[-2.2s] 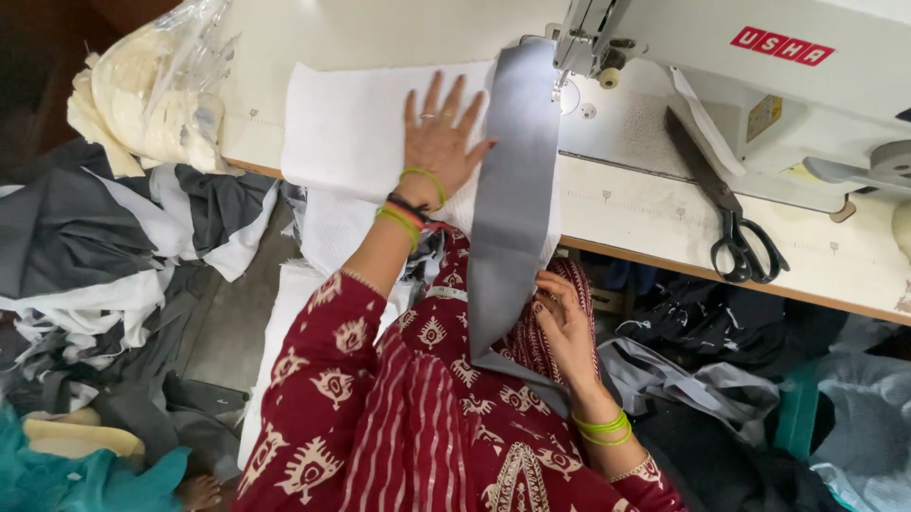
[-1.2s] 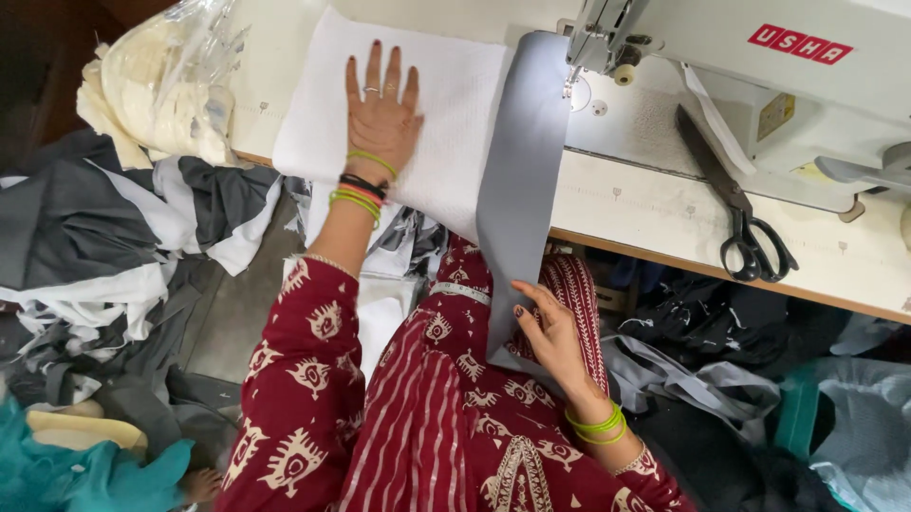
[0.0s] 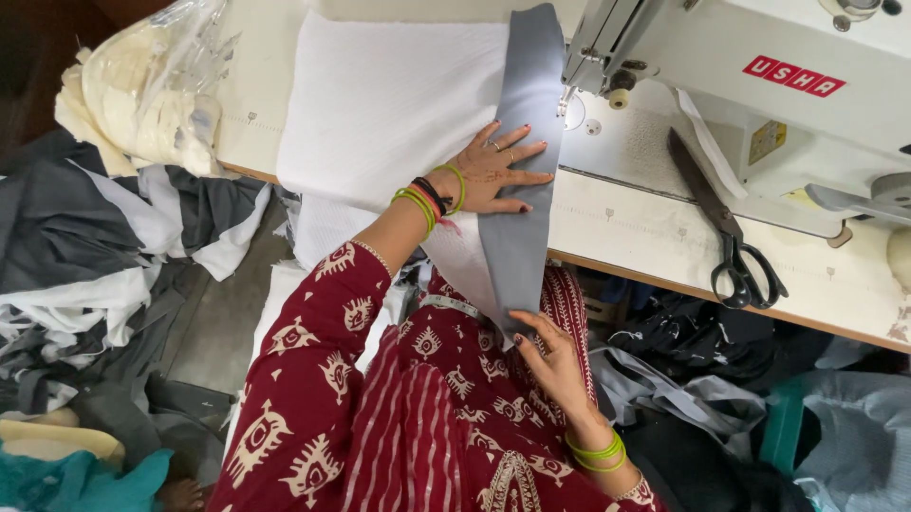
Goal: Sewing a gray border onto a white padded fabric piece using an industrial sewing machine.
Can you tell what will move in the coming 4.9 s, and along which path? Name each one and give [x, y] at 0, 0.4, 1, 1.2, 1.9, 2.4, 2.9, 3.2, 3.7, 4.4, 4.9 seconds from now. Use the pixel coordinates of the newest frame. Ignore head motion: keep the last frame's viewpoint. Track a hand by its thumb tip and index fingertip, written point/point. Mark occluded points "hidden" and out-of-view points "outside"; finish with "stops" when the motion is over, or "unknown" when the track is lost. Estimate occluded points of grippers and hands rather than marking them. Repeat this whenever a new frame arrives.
white padded fabric piece: [406, 131] [410, 116] [416, 144] [429, 133] [411, 139] [404, 155] [406, 146] [405, 126] [405, 101] [397, 91] [390, 124]
long gray fabric strip: [520, 213] [528, 203] [514, 201] [519, 201] [518, 218] [510, 221] [516, 211] [519, 192] [528, 189] [545, 179] [510, 203]
left hand: [528, 213]/[549, 181] [534, 175]/[554, 141] [431, 163]/[410, 114] [433, 137]/[422, 88] [476, 273]/[468, 229] [465, 275]/[472, 245] [521, 275]/[533, 247] [512, 278]/[535, 244] [524, 221]/[544, 188] [509, 168]/[498, 120] [403, 144]/[380, 102]
right hand: [518, 339]/[513, 314] [540, 343]/[533, 320] [527, 342]/[520, 324] [519, 338]/[510, 319] [521, 330]/[514, 318] [518, 340]/[511, 331] [515, 345]/[510, 331] [520, 346]/[517, 328] [554, 320]/[558, 296] [570, 333]/[573, 318] [515, 368]/[525, 322]

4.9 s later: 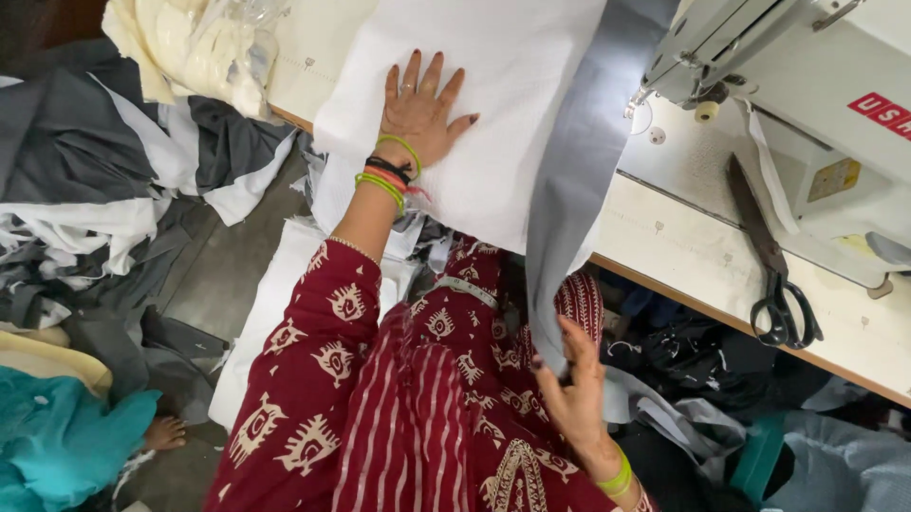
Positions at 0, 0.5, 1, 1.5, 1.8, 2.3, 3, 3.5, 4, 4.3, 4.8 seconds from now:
white padded fabric piece: [470, 92] [472, 96] [472, 96] [472, 96] [472, 96] [472, 96] [486, 86] [489, 71] [499, 44] [506, 30] [510, 31]
long gray fabric strip: [572, 199] [571, 215] [495, 200] [543, 232] [539, 226] [553, 222] [563, 212] [564, 208] [558, 209] [563, 208] [569, 210]
left hand: [473, 117]/[458, 67] [523, 299]/[519, 298] [453, 223]/[473, 212] [493, 290]/[512, 295] [482, 286]/[501, 295] [508, 259]/[492, 267] [567, 242]/[574, 224] [561, 246]/[586, 223] [581, 196]/[599, 173] [589, 176]/[612, 158] [580, 177]/[602, 188]
right hand: [541, 362]/[564, 320] [516, 354]/[544, 317] [664, 393]/[666, 363] [552, 326]/[546, 289] [544, 276]/[527, 264] [552, 286]/[538, 289] [539, 293]/[527, 291] [535, 314]/[526, 316] [552, 284]/[544, 281] [565, 257]/[562, 255] [566, 268]/[565, 265]

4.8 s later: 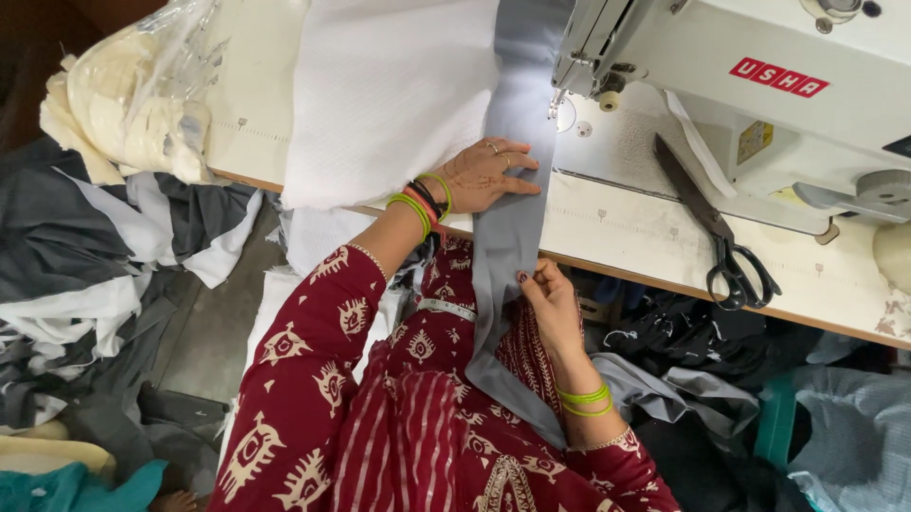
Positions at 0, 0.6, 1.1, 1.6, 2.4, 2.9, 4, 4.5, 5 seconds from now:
white padded fabric piece: [401, 71] [397, 60] [399, 55] [396, 55] [402, 31] [386, 162] [335, 157] [317, 127] [313, 131]
long gray fabric strip: [510, 220] [514, 214] [518, 206] [519, 206] [531, 187] [552, 222] [583, 193] [532, 219] [497, 219]
left hand: [511, 187]/[535, 193] [504, 147]/[538, 160] [515, 122]/[540, 132] [510, 114]/[540, 126] [422, 65]/[407, 59] [437, 246]/[407, 240] [525, 179]/[528, 129] [488, 100]/[510, 103] [482, 88]/[497, 96]
right hand: [521, 277]/[519, 275] [514, 302]/[512, 286] [516, 303]/[506, 290] [520, 304]/[511, 290] [546, 347]/[538, 332] [607, 334]/[607, 331] [713, 316]/[703, 321] [584, 360]/[586, 359] [482, 355]/[489, 350]

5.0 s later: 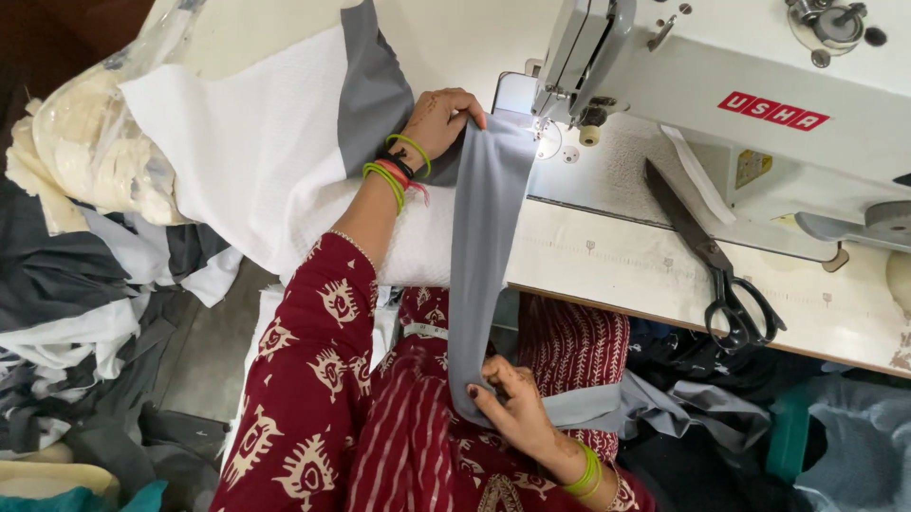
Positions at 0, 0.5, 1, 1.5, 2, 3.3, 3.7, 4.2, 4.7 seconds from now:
white padded fabric piece: [299, 164] [296, 166] [295, 160] [306, 164] [302, 171] [316, 168] [313, 172] [320, 162] [323, 154]
long gray fabric strip: [481, 249] [472, 249] [471, 249] [480, 259] [477, 262] [486, 276] [483, 280] [484, 274] [492, 250]
left hand: [464, 118]/[479, 126] [505, 149]/[509, 139] [510, 177]/[525, 146] [524, 178]/[520, 165] [525, 188]/[529, 159] [513, 246]/[516, 226] [510, 256]/[514, 236] [509, 252]/[517, 231] [512, 207]/[524, 190]
right hand: [469, 388]/[476, 382] [444, 380]/[446, 371] [445, 379]/[448, 370] [464, 393]/[470, 383] [465, 393]/[471, 387] [482, 413]/[483, 389] [476, 412]/[480, 390] [480, 402]/[481, 380] [501, 373]/[505, 347]

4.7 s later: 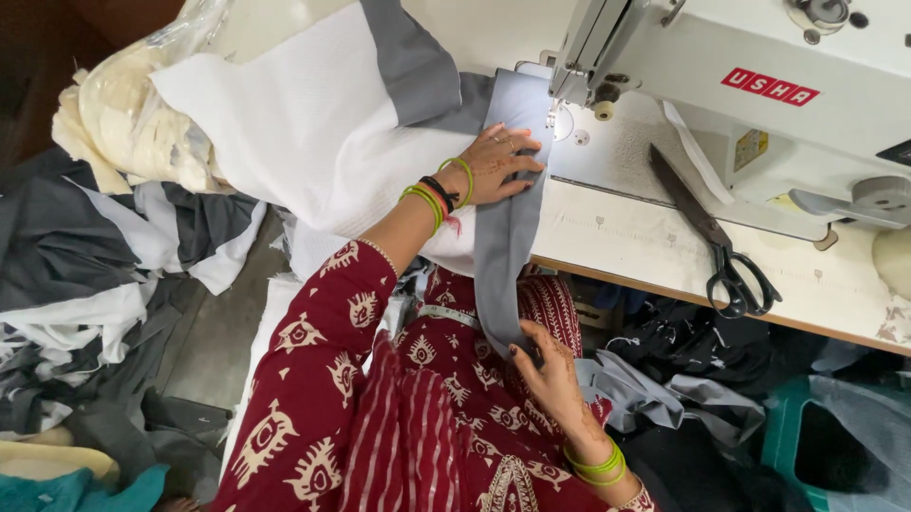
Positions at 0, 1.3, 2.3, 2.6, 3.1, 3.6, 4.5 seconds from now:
white padded fabric piece: [339, 131] [358, 150] [365, 138] [365, 139] [356, 134] [352, 135] [364, 88]
long gray fabric strip: [505, 228] [508, 215] [513, 217] [509, 219] [509, 207] [503, 206] [513, 180]
left hand: [525, 186]/[538, 169] [484, 291]/[498, 281] [486, 231]/[489, 188] [482, 244]/[480, 199] [498, 242]/[501, 219] [500, 270]/[523, 243] [520, 198]/[535, 169]
right hand: [514, 349]/[519, 323] [530, 281]/[514, 268] [518, 297]/[519, 303] [519, 303]/[521, 307] [514, 309]/[517, 311] [505, 341]/[515, 309] [524, 333]/[523, 312]

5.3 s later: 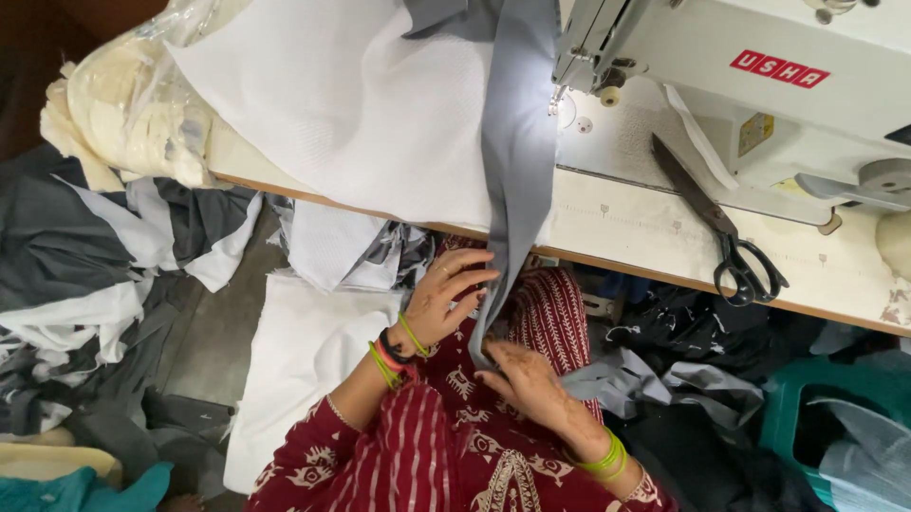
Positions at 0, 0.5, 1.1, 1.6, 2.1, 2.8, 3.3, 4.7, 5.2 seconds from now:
white padded fabric piece: [370, 97] [370, 97] [370, 97] [370, 97] [370, 97] [386, 84] [382, 82] [382, 44] [388, 15]
long gray fabric strip: [520, 192] [524, 192] [523, 189] [523, 190] [522, 193] [524, 186] [525, 186] [523, 180] [524, 158]
left hand: [482, 299]/[499, 277] [482, 273]/[483, 244] [493, 266]/[491, 246] [483, 283]/[482, 272] [477, 274]/[482, 250] [486, 229]/[490, 187] [498, 225]/[506, 204] [525, 185]/[551, 175] [534, 130]/[559, 126]
right hand: [492, 371]/[490, 340] [785, 434]/[790, 371] [742, 394]/[792, 355] [546, 281]/[528, 275] [531, 284]/[529, 269] [542, 278]/[542, 279] [545, 283]/[543, 284] [548, 307]/[543, 300] [555, 314]/[549, 305]

